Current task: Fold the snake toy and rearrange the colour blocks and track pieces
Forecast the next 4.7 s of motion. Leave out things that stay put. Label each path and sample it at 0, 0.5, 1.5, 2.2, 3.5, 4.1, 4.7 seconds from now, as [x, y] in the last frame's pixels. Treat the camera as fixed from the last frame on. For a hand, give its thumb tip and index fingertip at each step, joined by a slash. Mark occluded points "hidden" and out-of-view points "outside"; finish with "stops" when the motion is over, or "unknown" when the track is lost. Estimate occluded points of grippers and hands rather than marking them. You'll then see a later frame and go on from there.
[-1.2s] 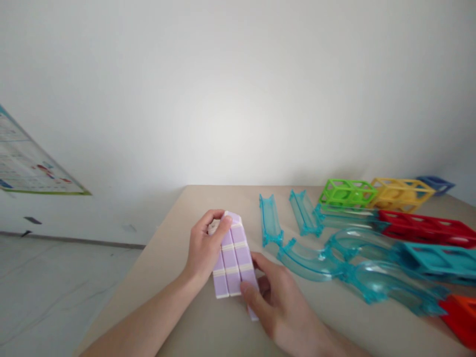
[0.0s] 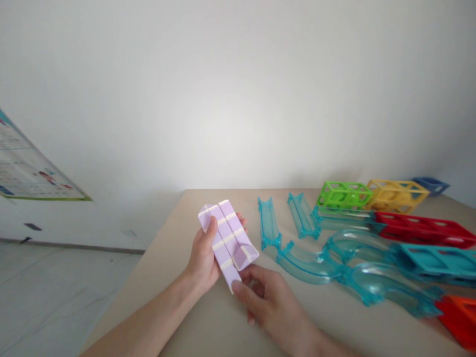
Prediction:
purple and white snake toy: [228, 243] [225, 240] [223, 248] [230, 248] [237, 251] [246, 254] [245, 252]
left hand: [215, 216]/[231, 215] [242, 241]/[237, 233] [246, 274]/[226, 215] [244, 254]/[238, 230] [235, 231]/[246, 231] [249, 245]/[222, 210] [239, 230]/[241, 225]
right hand: [233, 281]/[234, 292] [237, 282]/[236, 294] [246, 270]/[239, 310] [242, 302]/[246, 301] [257, 269]/[251, 244] [251, 262]/[244, 256] [253, 253]/[247, 244]

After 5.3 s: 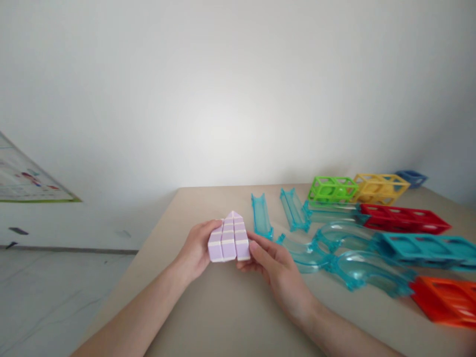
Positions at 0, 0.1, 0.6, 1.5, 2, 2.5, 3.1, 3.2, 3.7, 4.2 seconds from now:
purple and white snake toy: [229, 241] [234, 240] [237, 237] [213, 243] [223, 245] [234, 241] [244, 237] [244, 237] [234, 237] [226, 237]
left hand: [226, 221]/[226, 226] [225, 221]/[225, 221] [225, 222]/[226, 220] [221, 224]/[230, 223] [227, 223]/[233, 232] [242, 278]/[236, 218] [246, 276]/[245, 224] [249, 278]/[247, 224] [233, 229]/[230, 213] [227, 218]/[222, 216]
right hand: [250, 241]/[240, 231] [252, 240]/[245, 225] [248, 247]/[248, 227] [227, 291]/[227, 275] [234, 272]/[237, 276] [237, 279]/[240, 286] [238, 270]/[244, 301] [239, 265]/[242, 296] [245, 255]/[252, 283] [235, 263]/[239, 261]

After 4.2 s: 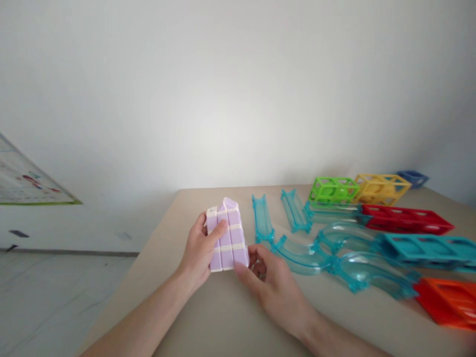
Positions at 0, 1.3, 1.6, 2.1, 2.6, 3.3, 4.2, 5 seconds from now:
purple and white snake toy: [227, 238] [233, 239] [209, 244] [212, 250] [216, 246] [236, 244] [232, 236] [316, 317]
left hand: [228, 219]/[223, 217] [229, 230]/[231, 223] [215, 223]/[228, 213] [206, 215]/[230, 210] [188, 218]/[208, 202] [239, 242]/[249, 234] [234, 237]/[214, 215] [243, 232]/[242, 234]
right hand: [237, 265]/[241, 263] [245, 250]/[244, 253] [242, 260]/[242, 244] [227, 287]/[229, 263] [236, 268]/[245, 237] [265, 234]/[273, 220] [234, 283]/[246, 235] outside/[322, 310]

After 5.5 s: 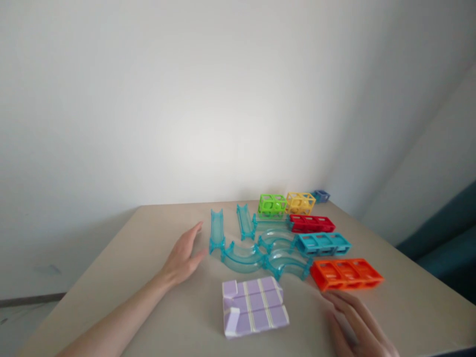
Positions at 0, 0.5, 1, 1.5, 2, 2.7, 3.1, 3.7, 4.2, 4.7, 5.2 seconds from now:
purple and white snake toy: [254, 306] [254, 306] [254, 306] [254, 306] [254, 306] [254, 306] [254, 306] [254, 306] [233, 255] stops
straight clear blue track piece: [217, 230] [217, 230] [217, 230] [217, 230] [217, 226] [231, 219] [220, 216] [202, 206] [201, 207] [204, 210] [199, 212]
straight clear blue track piece: [245, 222] [245, 222] [245, 222] [245, 222] [245, 222] [244, 218] [233, 216] [212, 205] stops
curved clear blue track piece: [241, 261] [241, 261] [241, 261] [241, 261] [241, 261] [245, 246] [230, 241] [213, 225] [217, 225] [212, 225] [213, 224]
curved clear blue track piece: [288, 262] [288, 262] [288, 262] [288, 262] [288, 262] [270, 236] [271, 235] [244, 215] [234, 208] stops
left hand: [204, 248]/[203, 225] [218, 262]/[219, 230] [213, 246]/[216, 236] [215, 249]/[219, 231] [222, 278]/[223, 231] [242, 259]/[245, 224] [227, 250]/[233, 231] [214, 229]/[215, 219] [205, 216]/[204, 208] [200, 216]/[203, 211] [193, 215]/[198, 209]
right hand: [328, 307]/[320, 286] [298, 276]/[282, 258] [242, 247]/[238, 231] [246, 237]/[243, 230] [262, 324]/[260, 277] [254, 255]/[259, 225] [227, 247]/[238, 224] [212, 232]/[213, 220] [211, 285]/[211, 247] [218, 220]/[217, 209] [213, 219]/[214, 214]

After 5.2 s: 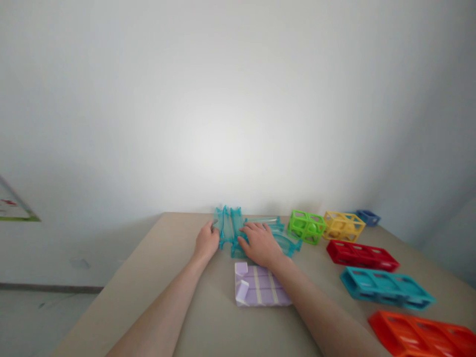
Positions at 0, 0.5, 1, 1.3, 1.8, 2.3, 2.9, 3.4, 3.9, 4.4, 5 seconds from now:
straight clear blue track piece: [222, 225] [218, 224] [227, 222] [227, 224] [222, 223] [216, 222] [233, 222] [239, 224] stops
curved clear blue track piece: [238, 242] [237, 243] hidden hidden hidden hidden hidden [246, 241] [231, 219] [223, 225] [220, 223]
left hand: [216, 229]/[221, 222] [213, 230]/[212, 216] [232, 230]/[230, 227] [230, 232]/[233, 226] [226, 228]/[230, 226] [222, 228]/[222, 222] [225, 227]/[225, 218] [243, 250]/[242, 248] [224, 222]/[224, 226] [215, 225]/[213, 226] [223, 226]/[215, 219]
right hand: [239, 237]/[240, 231] [239, 238]/[236, 227] [243, 238]/[233, 225] [239, 238]/[236, 233] [244, 235]/[243, 234] [244, 234]/[244, 235] [242, 233]/[236, 224] [260, 230]/[256, 227] [257, 220]/[254, 216] [256, 230]/[252, 230] [263, 229]/[256, 219]

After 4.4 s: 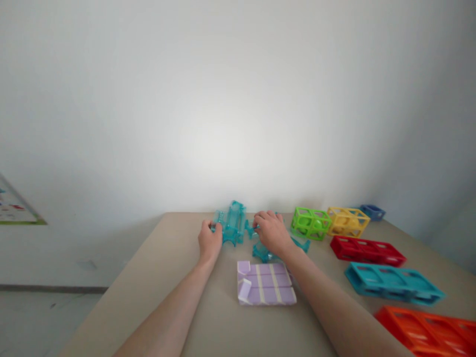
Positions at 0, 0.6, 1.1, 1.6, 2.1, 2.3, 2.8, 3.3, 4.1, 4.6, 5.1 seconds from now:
straight clear blue track piece: [260, 225] [261, 221] [257, 208] [244, 212] [263, 213] [258, 215] [258, 224] hidden hidden hidden hidden
curved clear blue track piece: [266, 252] [266, 252] [266, 252] [266, 252] [266, 252] [266, 252] [266, 252] [264, 238] [237, 209] [232, 216] [236, 221]
curved clear blue track piece: [295, 242] [295, 242] [295, 242] [295, 242] [292, 242] [291, 241] [288, 241] [290, 210] [253, 230] [271, 219] [267, 223]
left hand: [217, 223]/[215, 225] [224, 224]/[216, 217] [225, 220]/[223, 228] [244, 237]/[243, 217] [220, 232]/[222, 218] [227, 228]/[225, 223] [241, 228]/[243, 220] [256, 237]/[260, 233] [229, 210]/[232, 216] [226, 213]/[227, 218] [241, 227]/[240, 218]
right hand: [258, 228]/[254, 227] [265, 226]/[257, 217] [266, 223]/[259, 213] [256, 233]/[243, 216] [254, 226]/[258, 216] [255, 223]/[256, 222] [286, 232]/[272, 222] [286, 199]/[286, 193] [245, 217]/[247, 219] [267, 208]/[266, 209] [269, 207]/[267, 208]

